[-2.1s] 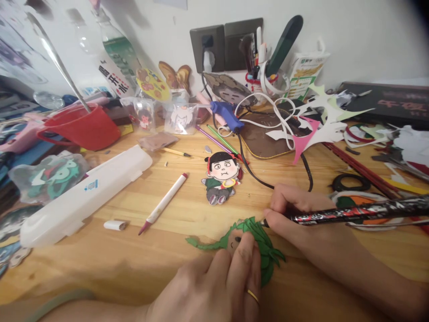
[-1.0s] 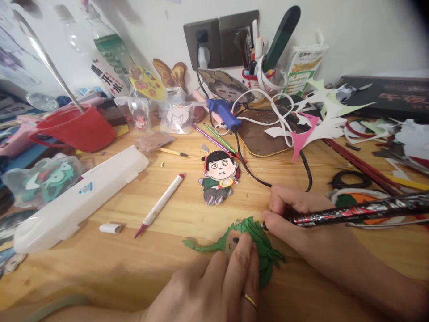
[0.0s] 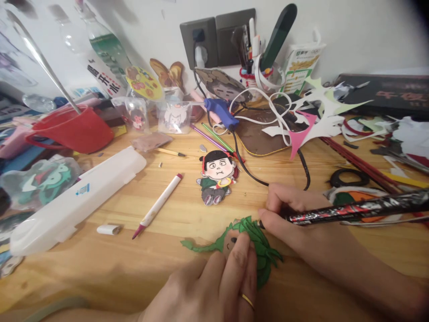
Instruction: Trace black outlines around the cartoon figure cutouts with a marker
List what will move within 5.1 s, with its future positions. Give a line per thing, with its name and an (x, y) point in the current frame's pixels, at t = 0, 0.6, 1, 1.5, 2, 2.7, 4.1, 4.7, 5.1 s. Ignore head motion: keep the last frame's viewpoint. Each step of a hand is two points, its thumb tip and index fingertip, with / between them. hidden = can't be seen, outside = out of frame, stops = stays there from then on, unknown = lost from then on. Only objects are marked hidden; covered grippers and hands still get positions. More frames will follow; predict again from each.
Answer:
black patterned marker: (345, 211) (352, 207) (352, 203) (392, 228) (419, 234) (380, 245) (378, 245) (381, 247) (384, 248)
green-haired cartoon cutout: (239, 239) (240, 240) (241, 241) (254, 240) (252, 257) stops
left hand: (241, 281)/(249, 249) (242, 280)/(253, 249) (239, 285)/(250, 250) (257, 281)/(256, 248) (252, 296)/(249, 249) (236, 276)/(256, 250) (240, 279)/(256, 255) (244, 277)/(252, 250) (242, 277)/(254, 249)
right hand: (267, 213)/(286, 226) (268, 214)/(289, 227) (267, 216)/(290, 228) (267, 199)/(283, 206) (291, 224)/(314, 233) (276, 227)/(296, 241) (275, 225)/(298, 241) (277, 228)/(301, 247) (277, 231)/(301, 249)

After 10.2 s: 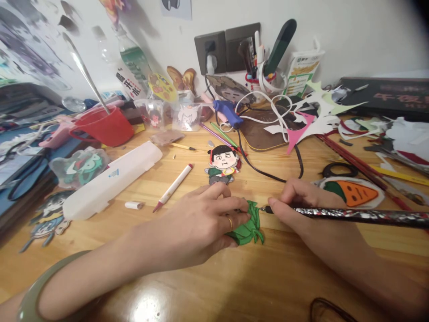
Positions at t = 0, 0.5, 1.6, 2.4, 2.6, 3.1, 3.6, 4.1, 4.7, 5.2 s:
black patterned marker: (345, 215) (347, 214) (346, 215) (345, 215) (344, 215) (342, 216) (341, 215) (359, 205) (408, 214) (379, 218)
green-haired cartoon cutout: (247, 227) (247, 228) (247, 228) (248, 228) (248, 228) (248, 228) (248, 227) (248, 227) (248, 234) (266, 262)
left hand: (241, 238)/(249, 225) (240, 238)/(250, 224) (241, 239)/(250, 224) (238, 235)/(248, 224) (239, 237)/(249, 223) (239, 235)/(249, 222) (239, 236)/(249, 224) (240, 240)/(252, 225) (238, 255)/(222, 233) outside/(255, 305)
right hand: (273, 201)/(289, 213) (272, 204)/(289, 216) (273, 206)/(288, 219) (273, 211)/(289, 223) (272, 210)/(288, 223) (272, 212)/(290, 225) (272, 214)/(289, 226) (278, 200)/(297, 216) (299, 182)/(323, 207) (281, 196)/(300, 207)

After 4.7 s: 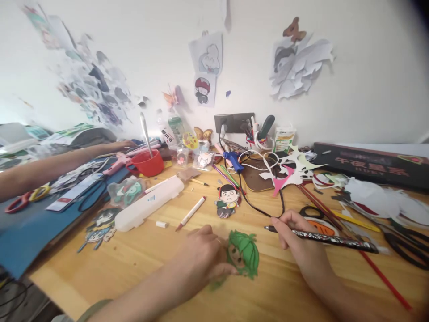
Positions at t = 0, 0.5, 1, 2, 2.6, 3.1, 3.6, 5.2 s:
black patterned marker: (322, 239) (310, 241) (311, 245) (307, 239) (318, 243) (348, 254) hidden (365, 256)
green-haired cartoon cutout: (241, 253) (252, 272) (252, 260) (252, 259) (256, 270) (252, 221) (274, 221) (286, 231)
left hand: (233, 267)/(224, 251) (244, 313)/(243, 304) (255, 286)/(257, 267) (255, 276)/(256, 268) (249, 269)/(242, 248) (251, 223)/(255, 223) (278, 218)/(277, 223) (312, 232)/(279, 218)
right hand: (271, 216)/(285, 233) (261, 225)/(273, 233) (263, 233)/(275, 239) (262, 229)/(273, 238) (267, 226)/(280, 238) (299, 223)/(312, 233) unknown

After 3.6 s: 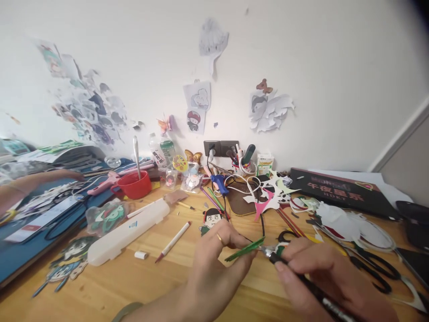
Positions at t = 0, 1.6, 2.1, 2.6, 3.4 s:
black patterned marker: hidden (306, 283) (293, 272) (282, 262) (293, 285)
green-haired cartoon cutout: (245, 250) (251, 261) (247, 264) (251, 273) (216, 316)
left hand: (249, 248)/(247, 253) (267, 262)/(248, 248) (268, 268)/(250, 254) (265, 274)/(251, 248) (223, 298)/(234, 286)

